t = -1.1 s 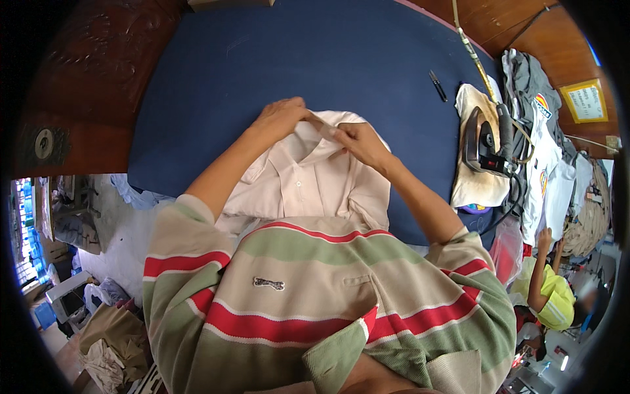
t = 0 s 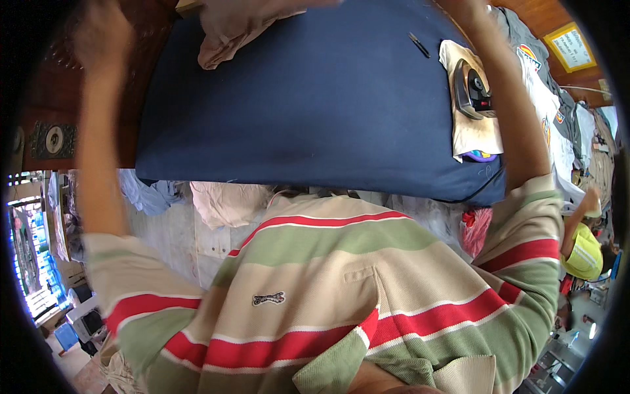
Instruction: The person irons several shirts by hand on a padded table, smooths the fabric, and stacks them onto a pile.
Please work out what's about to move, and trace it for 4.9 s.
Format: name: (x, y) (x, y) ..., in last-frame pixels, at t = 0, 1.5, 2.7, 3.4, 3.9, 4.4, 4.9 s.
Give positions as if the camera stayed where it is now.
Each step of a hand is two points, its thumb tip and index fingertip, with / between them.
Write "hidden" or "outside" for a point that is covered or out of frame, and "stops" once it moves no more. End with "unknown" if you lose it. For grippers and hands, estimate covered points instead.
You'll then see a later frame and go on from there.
cream collared shirt: (241, 22) (291, 74) (290, 80) (294, 76) (288, 71) stops
steam iron: (472, 92) (472, 92) (434, 108) (339, 150) (306, 142) (287, 142) (318, 141)
left hand: (150, 19)/(135, 9) (236, 131)/(245, 122) (236, 124)/(244, 116) (242, 124)/(248, 120) (225, 114)/(222, 112) (225, 119)/(212, 121) (225, 119)/(212, 121)
right hand: outside (344, 133)/(343, 125) (429, 86)/(436, 68) (327, 128)/(343, 120) (286, 126)/(305, 115) (265, 129)/(283, 116) (301, 127)/(319, 116)

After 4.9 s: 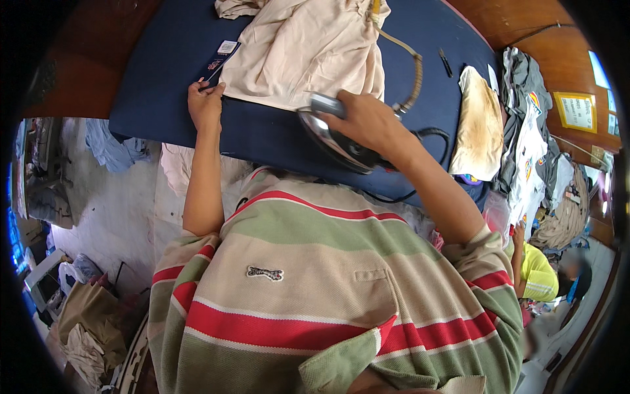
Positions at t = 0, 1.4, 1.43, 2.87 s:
cream collared shirt: (307, 51) (337, 28) (334, 25) hidden
left hand: (224, 84)/(208, 83) (333, 118)/(339, 97) (328, 117)/(335, 95) unknown
right hand: (326, 117)/(343, 108) (323, 72)/(304, 75) (323, 75)/(306, 79) unknown

